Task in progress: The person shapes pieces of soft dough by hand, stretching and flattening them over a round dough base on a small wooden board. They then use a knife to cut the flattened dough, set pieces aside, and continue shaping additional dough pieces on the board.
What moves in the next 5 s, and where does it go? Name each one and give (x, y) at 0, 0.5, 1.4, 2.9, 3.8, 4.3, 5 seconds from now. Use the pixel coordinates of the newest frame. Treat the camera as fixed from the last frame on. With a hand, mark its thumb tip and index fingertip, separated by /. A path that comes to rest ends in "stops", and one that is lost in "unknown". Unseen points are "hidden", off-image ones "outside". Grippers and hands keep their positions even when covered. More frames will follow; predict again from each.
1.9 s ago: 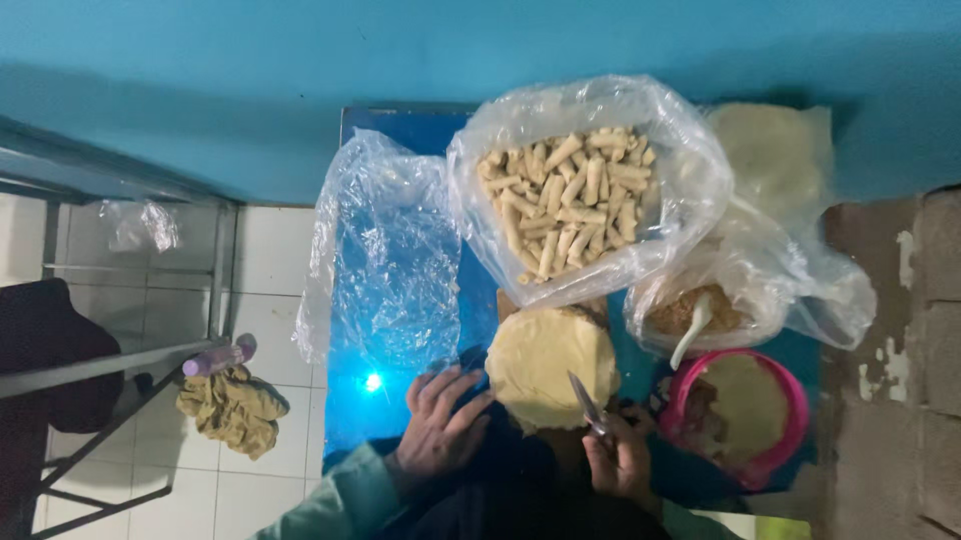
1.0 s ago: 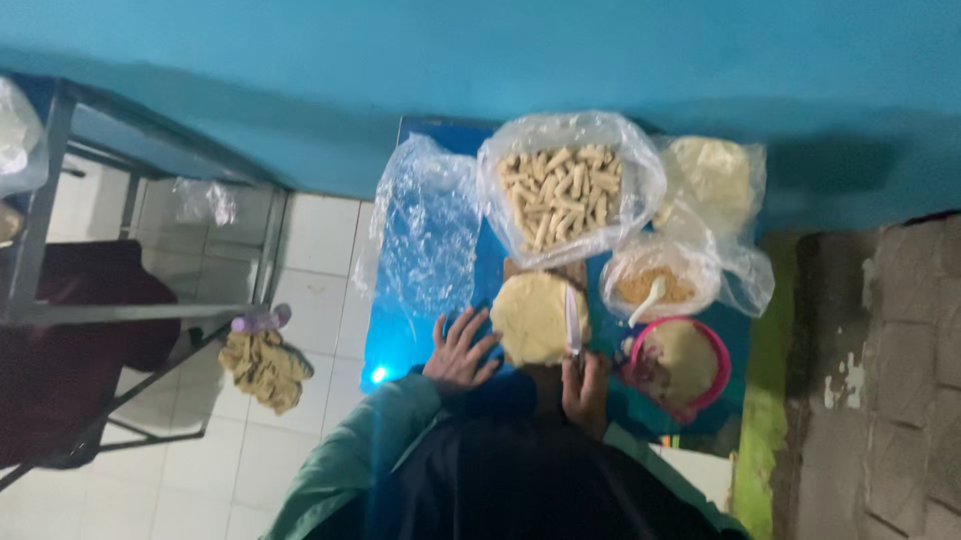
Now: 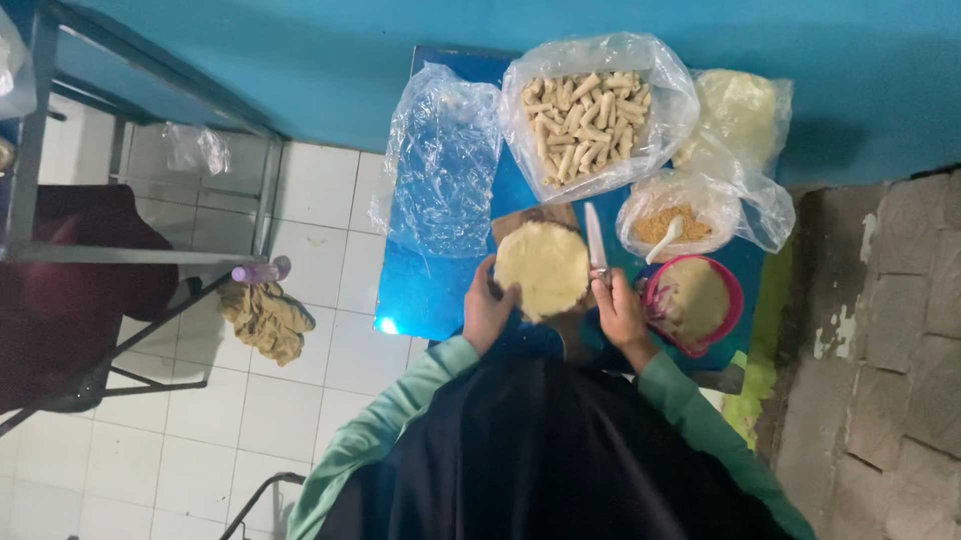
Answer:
kitchen knife: (596, 249) (555, 285) (554, 303) (550, 293) (557, 302) (587, 333) (578, 277)
stack of pale dough sheets: (542, 268) (543, 277) (545, 282) (544, 267) (543, 261) (543, 255) (534, 248)
left hand: (517, 285)/(492, 255) (507, 274)/(498, 266) (517, 277)/(547, 265) (525, 258)/(538, 253) (528, 252)/(540, 247) (520, 250)/(545, 230) (521, 259)/(499, 252)
right hand: (598, 280)/(598, 269) (564, 319)/(576, 314) (554, 317)/(567, 319) (554, 324)/(570, 326) (563, 327)/(579, 329) (604, 364)/(617, 363) (589, 311)/(590, 306)

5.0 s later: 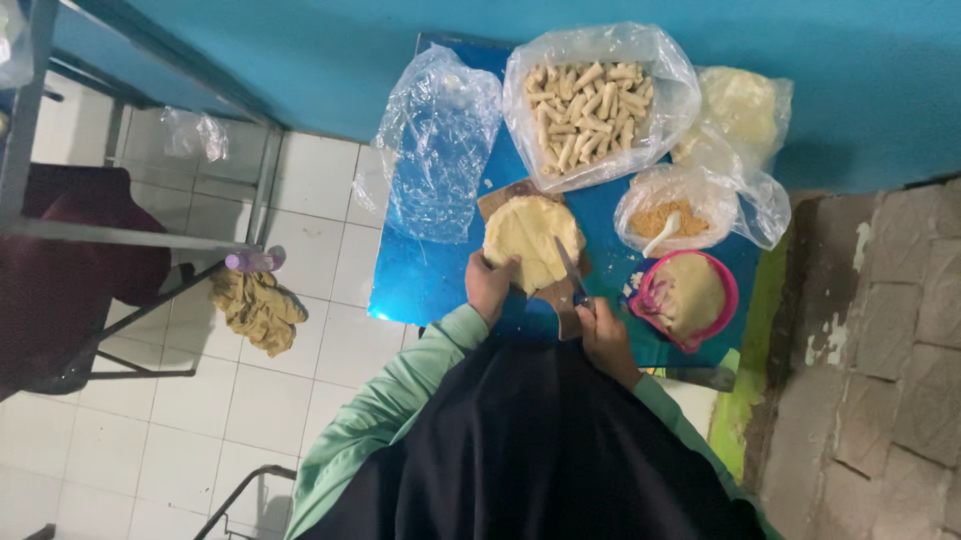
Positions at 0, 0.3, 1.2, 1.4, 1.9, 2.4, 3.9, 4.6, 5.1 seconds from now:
kitchen knife: (574, 274) (553, 291) (538, 267) (519, 256) (513, 251) (516, 279) (570, 238) stops
stack of pale dough sheets: (532, 241) (535, 249) (537, 263) (539, 262) (539, 266) (543, 269) (558, 263) stops
left hand: (517, 255)/(496, 248) (518, 259)/(495, 246) (508, 249)/(494, 234) (509, 263)/(504, 226) (514, 270)/(510, 230) (518, 270)/(514, 229) (542, 258)/(558, 228) (543, 239)/(552, 204) (556, 248)/(554, 207)
right hand: (583, 309)/(585, 304) (568, 322)/(573, 319) (556, 316)/(565, 317) (542, 304)/(555, 309) (530, 297)/(546, 296) (536, 324)/(551, 332) (560, 285)/(552, 272) (550, 283)/(559, 284) (544, 287)/(556, 286)

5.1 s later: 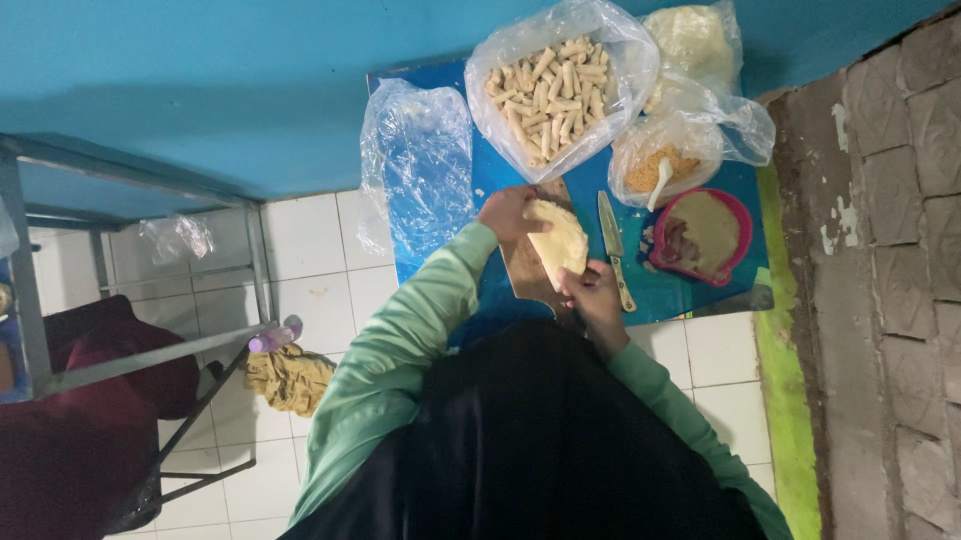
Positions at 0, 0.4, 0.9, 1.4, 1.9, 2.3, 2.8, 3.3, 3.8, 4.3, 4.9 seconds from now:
stack of pale dough sheets: (557, 241) (561, 244) (590, 241) (563, 221) (513, 214) (550, 221) (556, 221) (546, 220) stops
thin half-round dough sheet: hidden hidden hidden (557, 260) (572, 245) (646, 256) (590, 257) (553, 258) (559, 258) stops
left hand: (558, 229)/(542, 190) (560, 238)/(555, 204) (583, 238)/(564, 204) (548, 217)/(539, 197) (506, 216)/(493, 203) (538, 228)/(533, 221) (538, 231)/(529, 207) (543, 259)/(546, 250) (538, 259)/(547, 242) (531, 263)/(541, 244) (524, 262)/(543, 246)
right hand: (559, 269)/(570, 264) (565, 263)/(564, 263) (590, 265)/(590, 240) (593, 242)/(586, 237) (586, 250)/(595, 248) (666, 252)/(678, 242) (611, 258)/(610, 239) (582, 249)/(579, 233) (592, 247)/(587, 228) stops

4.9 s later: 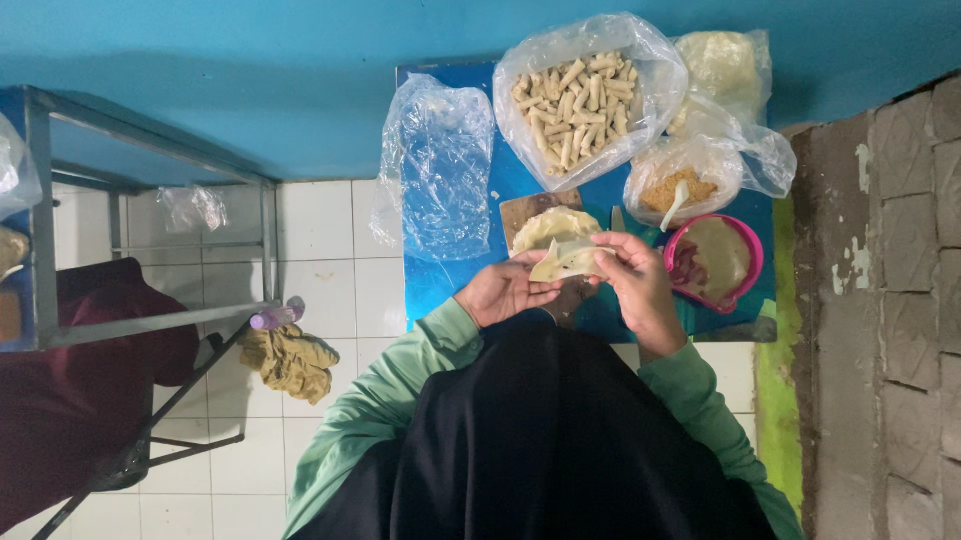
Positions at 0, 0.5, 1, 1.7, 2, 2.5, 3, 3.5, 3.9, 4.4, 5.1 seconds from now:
kitchen knife: (617, 220) (617, 220) (617, 220) (617, 220) (617, 220) (617, 220) (617, 220) (617, 220) (617, 220) (623, 259) (569, 265)
stack of pale dough sheets: (554, 226) (554, 226) (554, 226) (558, 234) (557, 235) (556, 234) (555, 234) (565, 232) (572, 234) (552, 241) (557, 237)
thin half-round dough sheet: (566, 262) (573, 266) (568, 268) (559, 238) (557, 238) (556, 237) (555, 237) hidden hidden hidden hidden
left hand: (531, 268)/(551, 255) (529, 273)/(539, 255) (522, 278)/(540, 264) (527, 257)/(534, 235) (525, 254)/(532, 238) (524, 250)/(531, 234) (529, 261)/(529, 234) (569, 268)/(564, 217) (565, 275)/(566, 223) (506, 239)/(507, 215) (526, 258)/(511, 249)
right hand: (599, 253)/(595, 238) (613, 257)/(607, 239) (610, 263)/(603, 237) (586, 231)/(589, 205) (584, 233)/(586, 205) (579, 225)/(582, 200) (579, 225)/(585, 200) (583, 219)/(586, 198) (605, 254)/(616, 233) (612, 306)/(626, 288) (574, 291)/(582, 292)

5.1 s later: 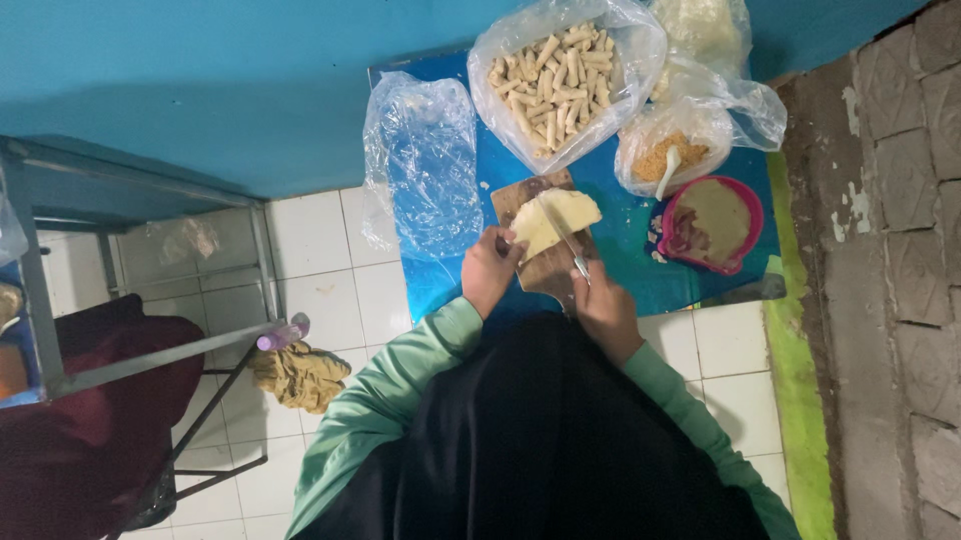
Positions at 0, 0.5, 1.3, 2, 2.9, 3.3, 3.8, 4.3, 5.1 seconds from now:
kitchen knife: (571, 246) (568, 246) (560, 246) (557, 245) (625, 254) (608, 219) (612, 233) stops
stack of pale dough sheets: (553, 220) (562, 222) (566, 233) (563, 227) (556, 217) (569, 203) stops
quarter wedge of dough sheets: hidden hidden hidden hidden (531, 230) (537, 231) (534, 271) (512, 279) (451, 147)
left hand: (524, 245)/(508, 238) (535, 233)/(555, 209) (548, 245)/(555, 238) (544, 238)/(555, 232) (521, 231)/(518, 208) (552, 242)/(524, 224) (541, 292)/(528, 266) (412, 218)/(412, 210) (486, 248)/(488, 216)
right hand: (576, 273)/(584, 272) (572, 271)/(582, 274) (556, 267)/(569, 265) (559, 272)/(570, 268) (627, 296)/(635, 281) (597, 255)/(606, 233) (542, 285)/(538, 241) (524, 280)/(511, 260) (448, 138)/(446, 126)

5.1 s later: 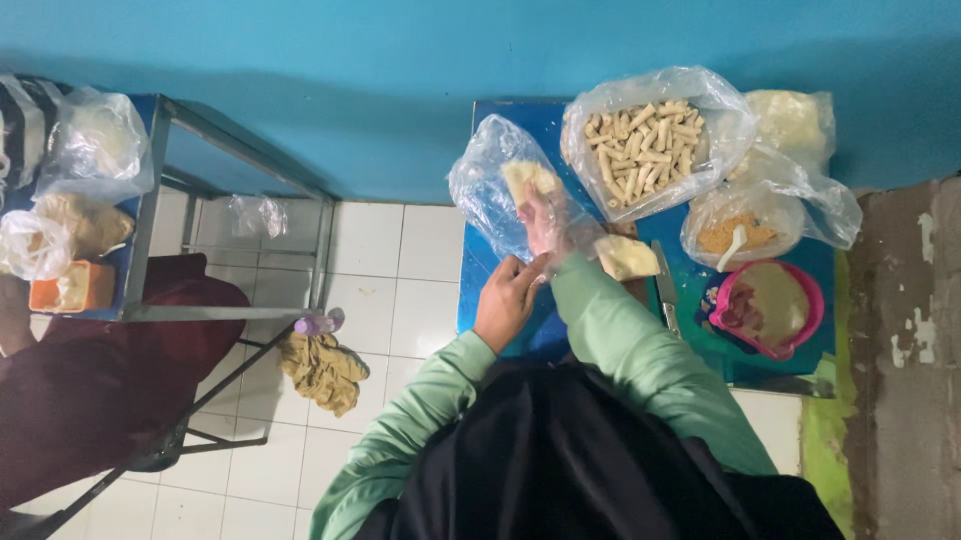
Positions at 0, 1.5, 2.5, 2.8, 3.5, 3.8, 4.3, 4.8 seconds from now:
stack of pale dough sheets: (626, 258) (642, 283) (519, 208) (484, 204) (493, 198) stops
plastic bag of round dough wrappers: (787, 138) (787, 138) (787, 138) (787, 138) (787, 138) (773, 145) (772, 142) (763, 143)
left hand: (537, 282)/(546, 253) (555, 245)/(552, 224) (504, 249)/(497, 237) (501, 274)/(498, 267) (481, 300)/(488, 281) (573, 313)/(558, 281) (596, 350)/(583, 297) (589, 350)/(580, 296)
right hand: (526, 176)/(525, 165) (635, 291)/(625, 269) (514, 230)/(502, 203) (473, 208)/(465, 206) (579, 303)/(567, 296) (769, 204)/(767, 196) (727, 168)/(729, 148) (727, 141)/(736, 136)

